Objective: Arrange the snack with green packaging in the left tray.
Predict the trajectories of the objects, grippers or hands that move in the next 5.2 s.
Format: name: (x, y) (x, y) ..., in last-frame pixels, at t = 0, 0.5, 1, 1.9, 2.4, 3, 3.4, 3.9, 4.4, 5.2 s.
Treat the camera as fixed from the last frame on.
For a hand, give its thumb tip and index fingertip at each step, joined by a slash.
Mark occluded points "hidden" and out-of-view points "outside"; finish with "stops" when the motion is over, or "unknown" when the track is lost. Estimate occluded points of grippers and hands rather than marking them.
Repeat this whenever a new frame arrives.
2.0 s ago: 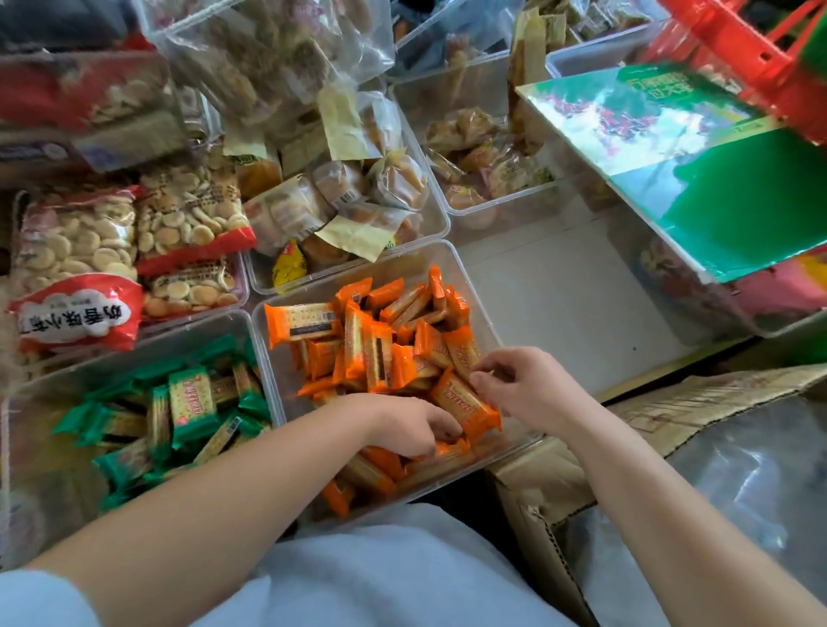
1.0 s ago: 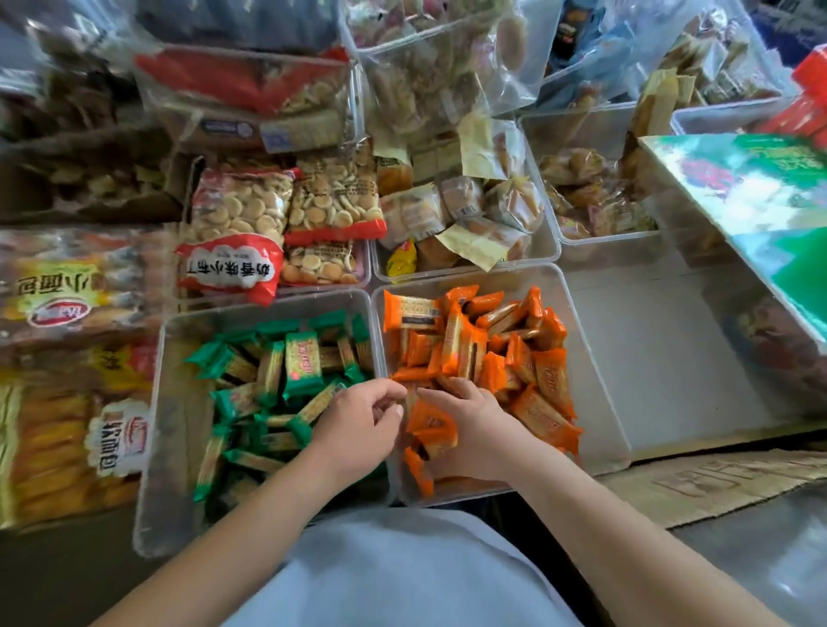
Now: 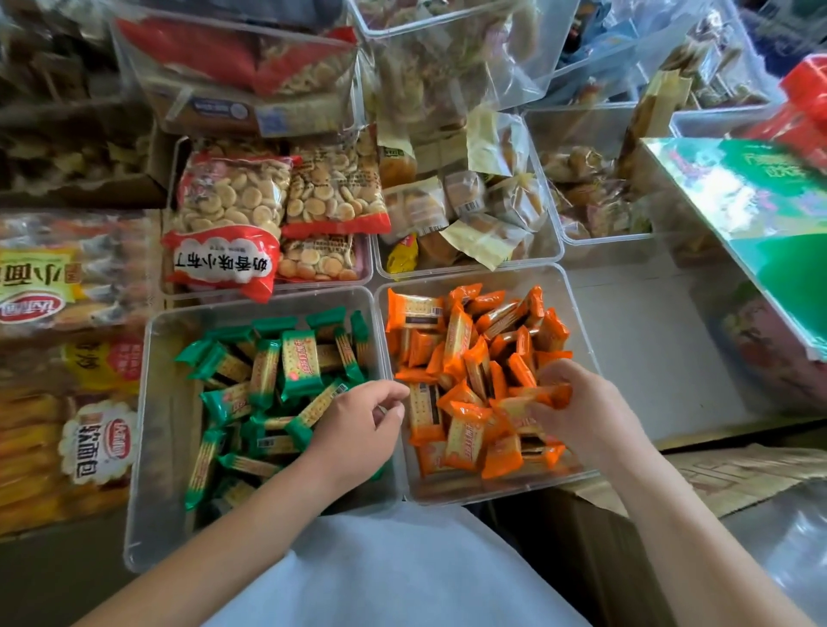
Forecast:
orange wrapped cracker packet: (416, 310) (416, 310) (416, 310) (416, 310) (402, 335) (417, 367) (410, 351) stops
left hand: (397, 402)/(408, 386) (389, 407)/(404, 395) (388, 406)/(403, 396) (388, 367)/(395, 349) (378, 361)/(383, 341) (392, 372)/(380, 375) (392, 373)/(380, 380) (393, 399)/(394, 396) (401, 457)/(399, 432) (213, 487)/(226, 458)
right hand: (527, 405)/(532, 380) (416, 447)/(398, 388) (450, 485)/(443, 438) (418, 405)/(428, 382) (396, 358)/(389, 315) (441, 403)/(430, 382) (470, 413)/(463, 391) (496, 394)/(505, 363) (449, 446)/(457, 406) (239, 457)/(263, 438)

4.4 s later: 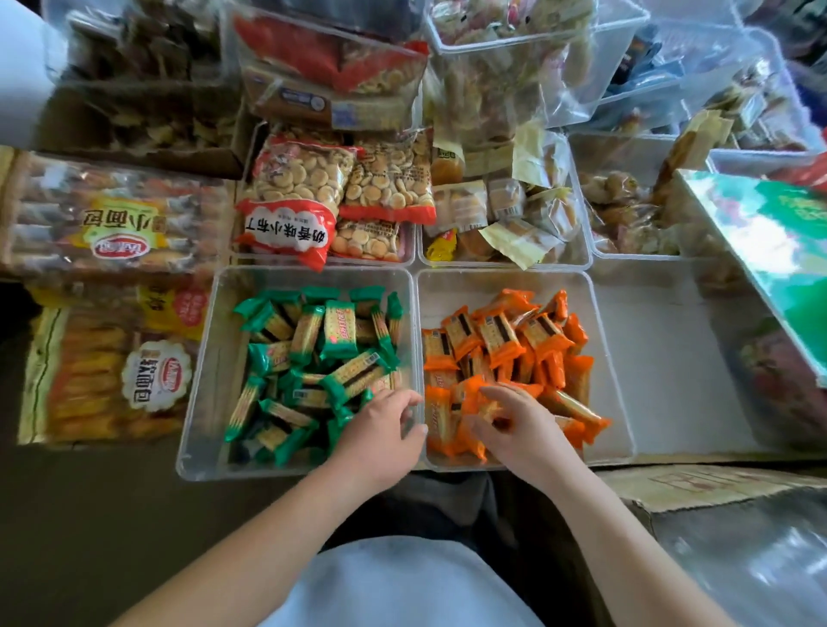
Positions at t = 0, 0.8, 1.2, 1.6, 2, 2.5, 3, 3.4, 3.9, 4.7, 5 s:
green wrapped cracker packet: hidden hidden hidden (220, 355) (215, 356) (233, 338) (259, 311) (227, 326) (239, 334) (232, 348) (212, 346)
green wrapped cracker packet: hidden hidden hidden hidden hidden (267, 334) (254, 348) (266, 335) (262, 340) (261, 337) (265, 329)
left hand: (422, 421)/(422, 400) (258, 420)/(270, 398) (220, 406)/(233, 384) (213, 352)/(216, 326) (207, 353)/(215, 325) (217, 341)/(222, 325) (260, 360)/(259, 351) (251, 343)/(222, 335) (241, 345)/(225, 330) (238, 359)/(211, 330) (218, 347)/(210, 332)
right hand: (468, 416)/(478, 385) (284, 396)/(303, 386) (264, 402)/(278, 391) (246, 337)/(254, 310) (249, 340)/(241, 308) (259, 345)/(261, 317) (243, 338)/(276, 286) (269, 323)/(270, 284) (269, 314)/(277, 297) (268, 329)/(261, 301) (263, 339)/(247, 313)

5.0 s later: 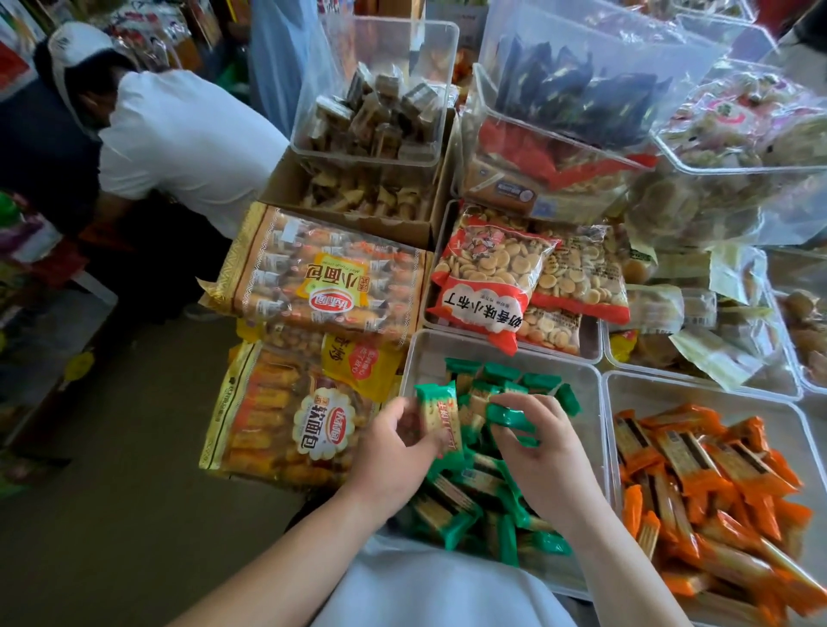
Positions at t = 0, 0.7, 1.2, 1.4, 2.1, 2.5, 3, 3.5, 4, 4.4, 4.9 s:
green wrapped cracker packet: (441, 424) (455, 419) (472, 420) (481, 417) (480, 437) (497, 450) (491, 415) (477, 390) (431, 383) stops
green wrapped cracker packet: (501, 420) (495, 420) (516, 419) (518, 417) (512, 416) (519, 416) (513, 403) (499, 372) (432, 366) stops
green wrapped cracker packet: hidden hidden hidden hidden hidden hidden hidden hidden hidden (424, 422) (452, 411)
left hand: (447, 427)/(439, 409) (443, 425)/(443, 411) (453, 415)/(467, 402) (462, 416)/(475, 404) (471, 416)/(486, 364) (499, 416)/(495, 358) (489, 429)/(489, 394) (422, 397)/(421, 364) (403, 414)/(397, 380) (399, 414)/(399, 388) (435, 425)/(438, 395)
right hand: (493, 428)/(488, 401) (502, 433)/(512, 404) (538, 378)/(525, 386) (542, 372)/(522, 384) (492, 406)/(487, 391) (487, 406)/(492, 391) (513, 399)/(504, 381) (483, 390)/(489, 356) (443, 392)/(444, 357) (430, 424)/(420, 398) (453, 395)/(462, 398)

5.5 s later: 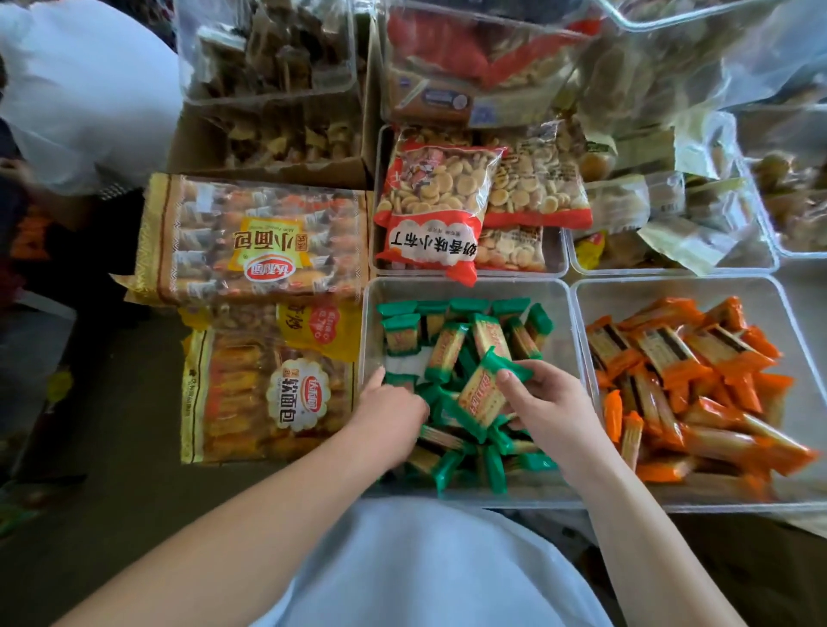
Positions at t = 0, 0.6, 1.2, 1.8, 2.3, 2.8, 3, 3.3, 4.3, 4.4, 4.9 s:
green wrapped cracker packet: (485, 392) (456, 392) (444, 360) (441, 360) (478, 350) (518, 354) (510, 357) (506, 360) (392, 335) (393, 338) (400, 334)
green wrapped cracker packet: (402, 384) (391, 387) (408, 366) (407, 377) (460, 373) (490, 375) (483, 379) (480, 381) (389, 362) (390, 367) (400, 355)
green wrapped cracker packet: hidden hidden hidden hidden hidden hidden hidden (429, 407) (337, 389) (331, 388) (343, 382)
left hand: (397, 420)/(416, 417) (370, 378)/(360, 352) (409, 406)/(423, 387) (406, 386)/(385, 357) (423, 387)/(416, 355) (458, 402)/(425, 359) (460, 401)/(422, 387) (396, 435)/(413, 414) (315, 362)/(314, 341) (313, 366)/(313, 345) (327, 360)/(327, 339)
right hand: (500, 369)/(507, 360) (467, 365)/(479, 350) (441, 342)/(445, 350) (438, 358)/(446, 348) (460, 365)/(482, 341) (502, 365)/(521, 345) (495, 370)/(513, 348) (490, 372)/(508, 349) (387, 352)/(393, 323) (386, 357)/(393, 328) (403, 356)/(420, 311)

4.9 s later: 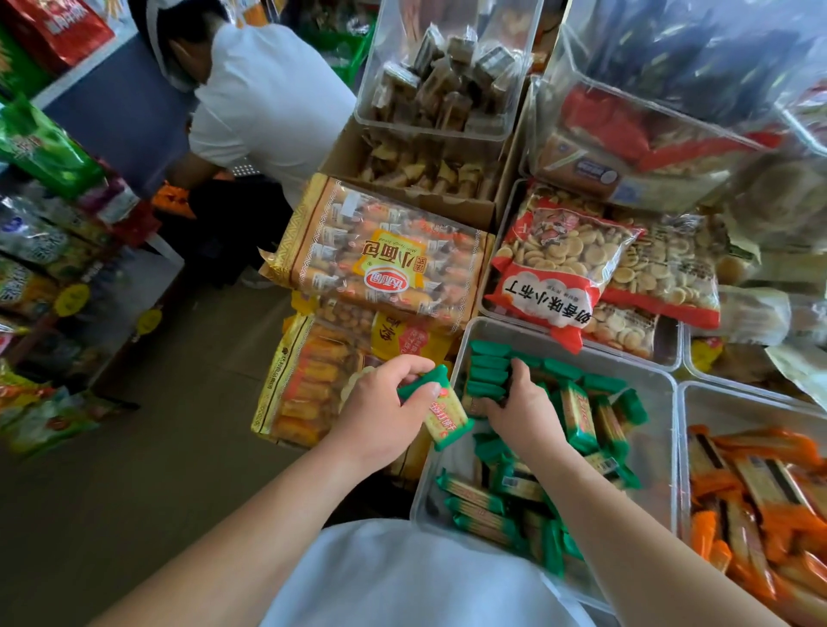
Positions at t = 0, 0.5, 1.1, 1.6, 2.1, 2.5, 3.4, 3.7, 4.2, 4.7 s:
green wrapped cracker packet: (438, 408) (482, 419) (478, 403) stops
green wrapped cracker packet: hidden hidden hidden hidden (485, 520) (503, 526) (505, 472) (491, 453) (483, 453) (483, 444)
green wrapped cracker packet: hidden hidden (597, 472) (597, 472) (597, 472) (567, 492) (543, 462) (549, 462) (545, 472) (542, 451)
left hand: (430, 383)/(433, 363) (464, 392)/(469, 370) (429, 426)/(438, 409) (427, 454)/(431, 441) (442, 472)/(451, 459) (497, 528)/(494, 488) (511, 451)/(505, 426) (481, 428)/(487, 411) (466, 425)/(469, 411) (455, 448)/(460, 415)
right hand: (484, 399)/(512, 360) (512, 425)/(516, 397) (489, 416)/(488, 391) (460, 486)/(466, 463) (494, 480)/(487, 463) (593, 505)/(609, 461) (535, 480)/(561, 474) (562, 468)/(586, 469) (548, 461)/(551, 435) (559, 470)/(545, 423)

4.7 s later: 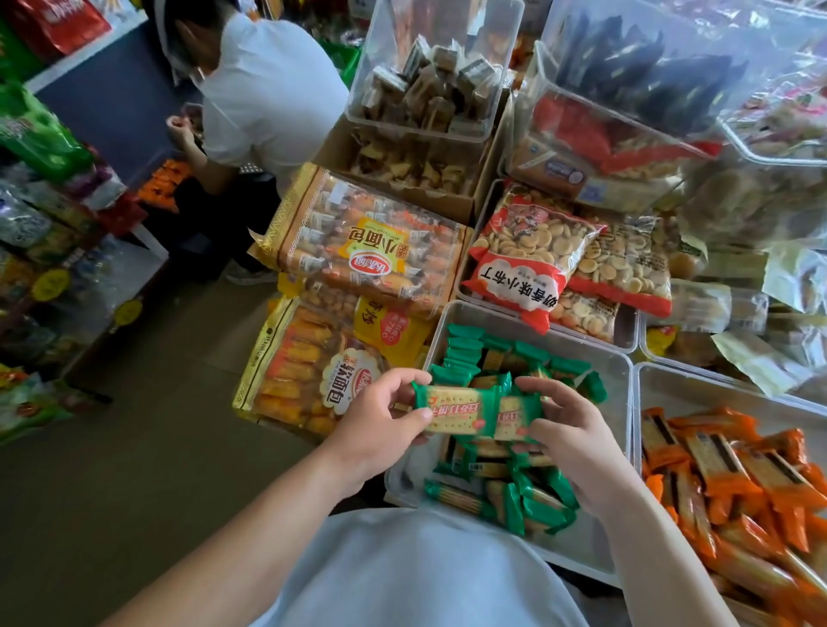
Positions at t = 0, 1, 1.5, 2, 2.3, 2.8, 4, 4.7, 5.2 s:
green wrapped cracker packet: (455, 410) (483, 409) (439, 401) (448, 395) stops
green wrapped cracker packet: (509, 418) (513, 391) (447, 388) stops
green wrapped cracker packet: hidden hidden hidden hidden (480, 441) (481, 440) (469, 450) (496, 418) (494, 418)
green wrapped cracker packet: hidden hidden hidden (489, 391) (489, 391) (489, 391) (489, 385) (516, 397) (510, 397)
left hand: (428, 411)/(434, 381) (456, 418)/(456, 388) (396, 415)/(396, 390) (426, 423)/(429, 402) (485, 444)/(476, 423) (475, 459)/(482, 413) (458, 451)/(467, 434) (509, 445)/(485, 415) (485, 426)/(494, 409)
right hand: (522, 432)/(511, 389) (496, 407)/(502, 376) (439, 417)/(442, 386) (482, 404)/(489, 385) (503, 435)/(505, 424) (518, 435)/(514, 421) (484, 398)/(474, 387) (506, 409)/(524, 403) (514, 420)/(525, 382)

